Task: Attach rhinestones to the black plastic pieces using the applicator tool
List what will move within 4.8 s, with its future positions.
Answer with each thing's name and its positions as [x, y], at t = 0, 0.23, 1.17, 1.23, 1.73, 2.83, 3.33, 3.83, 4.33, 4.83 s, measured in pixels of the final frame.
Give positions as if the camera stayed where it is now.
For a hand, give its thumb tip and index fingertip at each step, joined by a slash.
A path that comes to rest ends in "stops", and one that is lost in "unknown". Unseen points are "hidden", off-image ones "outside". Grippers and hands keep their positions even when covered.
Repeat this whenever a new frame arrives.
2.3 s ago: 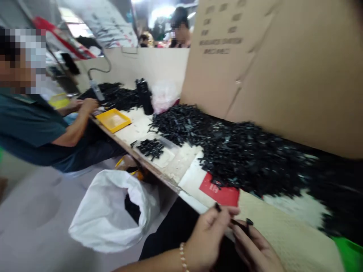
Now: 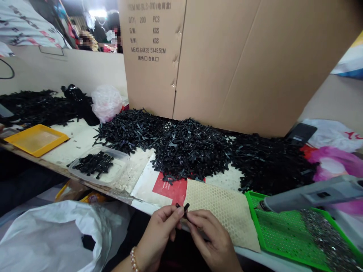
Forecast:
grey corded applicator tool: [312, 195] [312, 195] [312, 195] [312, 195] [312, 195] [312, 195] [312, 195] [312, 195] [312, 195] [349, 177]
black plastic piece assembly: [183, 210] [175, 202] [169, 200] [169, 200] [181, 218] [183, 212] [181, 216] [175, 208] [184, 209] [226, 199]
left hand: [187, 209]/[186, 219] [172, 197]/[173, 205] unknown
right hand: [193, 226]/[186, 219] [185, 205]/[180, 197] unknown

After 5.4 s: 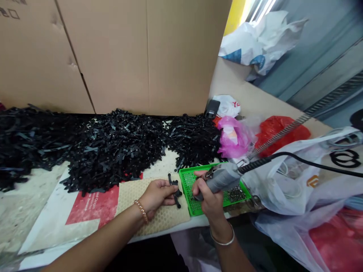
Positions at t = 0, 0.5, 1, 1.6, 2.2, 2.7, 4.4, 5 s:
grey corded applicator tool: [221, 179] [221, 179] [218, 178] [219, 179] [202, 159] [202, 160] [195, 162] [222, 183]
right hand: [198, 178]/[196, 173] [201, 177]/[199, 175] [199, 177]/[196, 175] [202, 176]/[199, 171] [196, 152]/[190, 152] [196, 155]/[191, 154] [188, 163]/[186, 156] unknown

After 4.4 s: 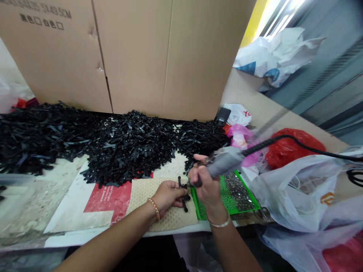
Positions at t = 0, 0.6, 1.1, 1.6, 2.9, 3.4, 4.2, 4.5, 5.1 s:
grey corded applicator tool: [220, 164] [232, 178] [241, 189] [232, 183] [252, 182] [228, 173] [227, 175] [226, 176] [218, 172]

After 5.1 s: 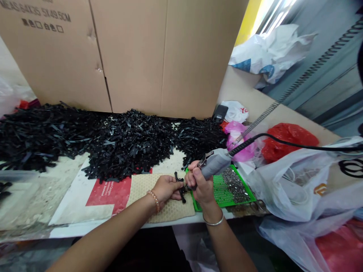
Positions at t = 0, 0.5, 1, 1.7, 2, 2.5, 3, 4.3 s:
grey corded applicator tool: [212, 164] [239, 173] [225, 175] [223, 175] [223, 175] [221, 175] [222, 175] [216, 161]
left hand: [186, 183]/[178, 185] [189, 182]/[180, 186] [187, 191]/[183, 188] [186, 191]/[184, 188] [185, 191]/[184, 188] [185, 190]/[184, 187] [185, 190]/[184, 188] [188, 190]/[185, 186]
right hand: [194, 167]/[192, 169] [212, 172]/[206, 166] [207, 175]/[205, 173] [205, 175]/[203, 173] [204, 176]/[203, 173] [203, 176]/[202, 174] [203, 176]/[203, 177] [201, 158]/[196, 157]

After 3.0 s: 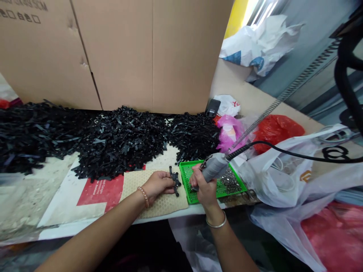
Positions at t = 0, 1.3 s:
grey corded applicator tool: [213, 167] [206, 153]
right hand: [194, 170]/[194, 170] [190, 151]/[187, 151]

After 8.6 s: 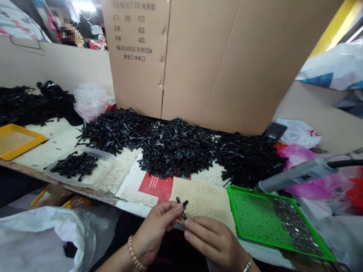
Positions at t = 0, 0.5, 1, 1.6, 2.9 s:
black plastic piece assembly: [182, 209] [155, 213] [159, 198] [167, 209] [180, 213]
left hand: [184, 205]/[182, 214] [157, 207]/[161, 211] [149, 204]/[159, 208] [167, 212]/[170, 216] [184, 222]/[183, 226]
right hand: [200, 242]/[186, 239] [175, 171]/[173, 169] [168, 191]/[169, 179] [173, 211]/[176, 207] [182, 208]/[181, 198]

